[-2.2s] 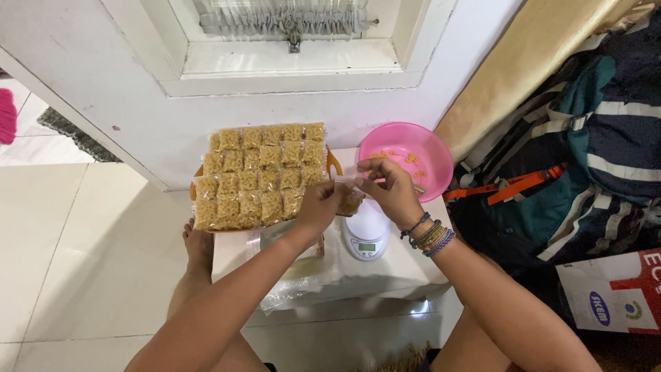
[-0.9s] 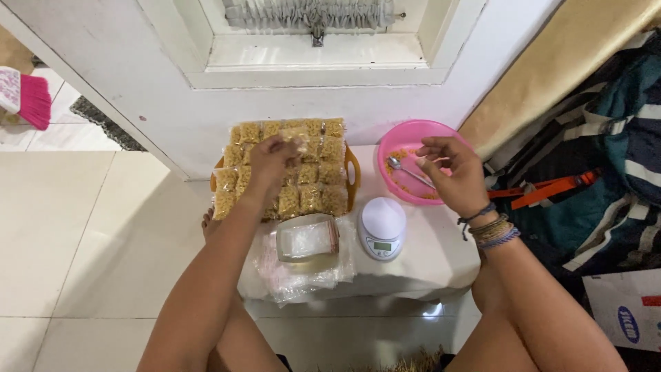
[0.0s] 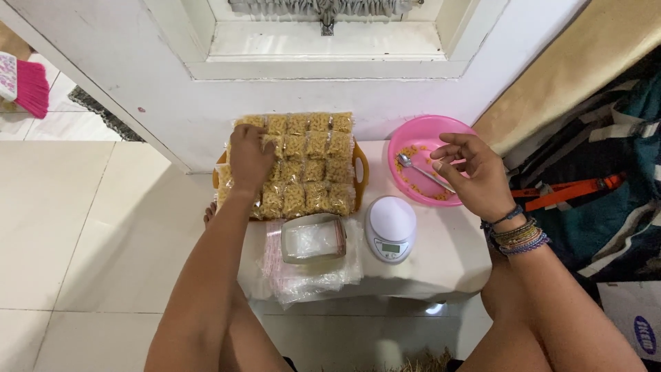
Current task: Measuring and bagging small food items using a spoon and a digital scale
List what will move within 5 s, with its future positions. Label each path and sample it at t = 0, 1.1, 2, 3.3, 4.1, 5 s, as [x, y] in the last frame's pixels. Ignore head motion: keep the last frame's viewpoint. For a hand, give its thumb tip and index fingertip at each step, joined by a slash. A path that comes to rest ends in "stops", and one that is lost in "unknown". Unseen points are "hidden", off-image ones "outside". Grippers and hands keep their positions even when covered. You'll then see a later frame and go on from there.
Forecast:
left hand: [270, 145]/[264, 133] [329, 246]/[326, 235] [316, 227]/[315, 227] [373, 194]/[371, 193] [371, 191]/[371, 190] [370, 186]/[373, 185]
right hand: [435, 166]/[441, 137] [443, 185]/[444, 178] [445, 166]/[442, 157] [383, 195]/[384, 190] [376, 198]/[378, 184] [378, 205]/[377, 201]

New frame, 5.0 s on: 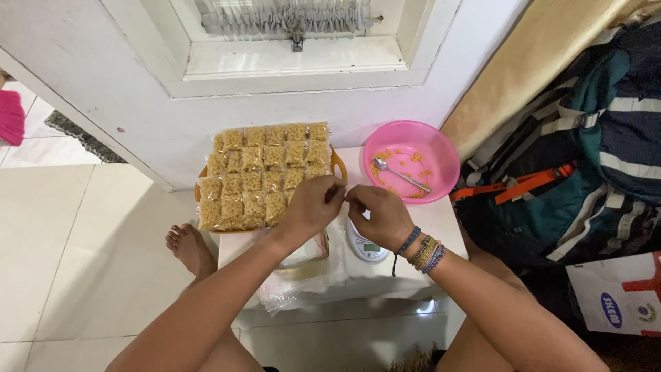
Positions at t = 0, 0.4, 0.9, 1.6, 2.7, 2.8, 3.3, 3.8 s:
small clear zip bag: [344, 200] [345, 202] [340, 202] [328, 190] [326, 189] [328, 189] [330, 192] [337, 195]
metal spoon: [398, 174] [398, 174] [398, 174] [395, 173] [436, 161] [428, 159] [404, 182] [413, 173]
left hand: [343, 189]/[346, 188] [345, 201]/[345, 194] [353, 215]/[354, 183] [336, 199]/[339, 176] [333, 199]/[335, 174] [334, 200]/[335, 174] [336, 202]/[335, 177] [344, 207]/[338, 183]
right hand: [352, 207]/[351, 203] [362, 213]/[353, 205] [367, 217]/[352, 200] [408, 188]/[412, 179] [431, 174]/[441, 165] [429, 173]/[435, 166] [417, 180]/[415, 180] [432, 170]/[433, 173]

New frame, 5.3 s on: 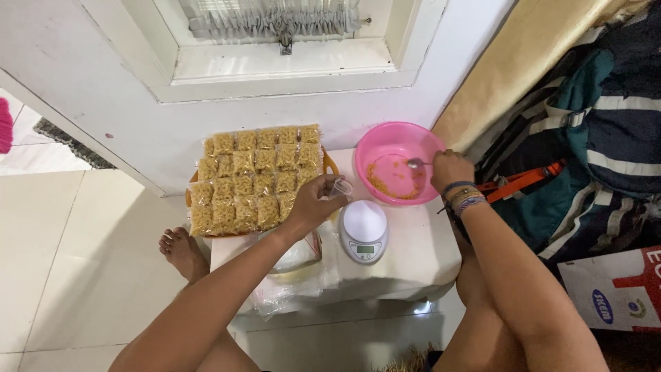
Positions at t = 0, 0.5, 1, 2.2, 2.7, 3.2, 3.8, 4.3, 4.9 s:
metal spoon: [429, 163] [405, 186] [405, 173] [403, 163] [408, 186] [414, 180] [381, 181] [423, 153] [418, 182]
right hand: [437, 173]/[442, 164] [412, 185]/[411, 183] [422, 172]/[425, 174] [413, 176]/[414, 165] [418, 183]/[417, 179] [430, 175]/[432, 176] [394, 178]/[397, 176] [440, 159]/[439, 153] [423, 176]/[429, 172]

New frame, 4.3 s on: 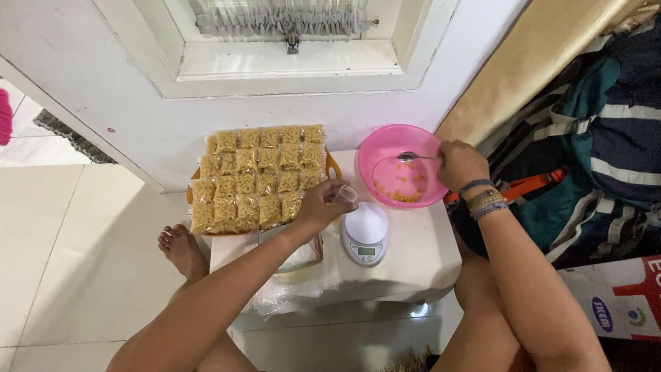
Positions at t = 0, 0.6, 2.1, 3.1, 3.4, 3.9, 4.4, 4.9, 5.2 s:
metal spoon: [427, 157] [420, 185] [410, 177] [402, 183] [404, 178] [372, 189] [413, 178] [396, 191] [400, 183]
right hand: [444, 163]/[443, 158] [426, 180]/[432, 176] [424, 177]/[423, 176] [416, 182]/[417, 183] [423, 174]/[424, 180] [393, 187]/[390, 185] [421, 187]/[422, 179] [403, 191]/[407, 189] [411, 182]/[415, 182]

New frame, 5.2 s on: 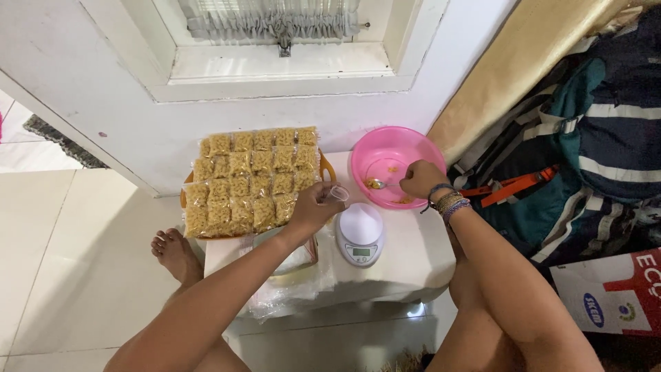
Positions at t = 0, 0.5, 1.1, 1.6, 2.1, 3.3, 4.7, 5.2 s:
metal spoon: [393, 184] [391, 179] [390, 167] [412, 169] [387, 191] [372, 190] [411, 197] [393, 189]
right hand: [404, 183]/[408, 183] [409, 178]/[410, 180] [408, 176]/[404, 170] [412, 180]/[420, 175] [393, 193]/[394, 194] [389, 191]/[389, 188] [416, 193]/[418, 187] [403, 186]/[402, 185]

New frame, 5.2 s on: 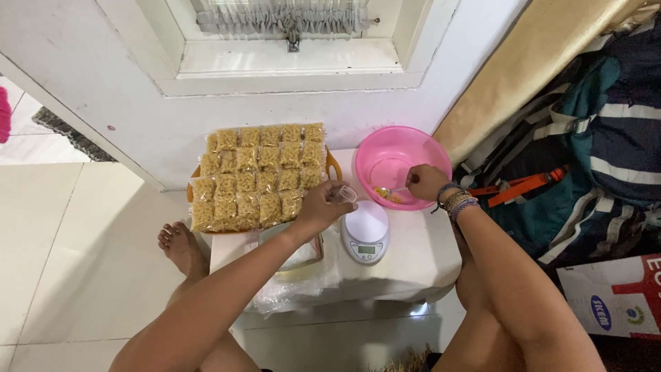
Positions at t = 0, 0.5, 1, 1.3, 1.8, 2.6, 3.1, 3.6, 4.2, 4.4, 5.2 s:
metal spoon: [400, 188] [402, 178] [371, 188] [412, 175] [399, 198] [395, 195] [396, 188] [392, 182] [400, 175] [399, 180] [400, 191]
right hand: [410, 186]/[409, 185] [414, 178]/[416, 175] [388, 189]/[383, 187] [427, 180]/[423, 175] [407, 195]/[408, 193] [401, 198]/[400, 194] [405, 187]/[405, 188] [405, 183]/[404, 180] [413, 182]/[409, 176] [407, 188]/[406, 181] [412, 187]/[413, 191]

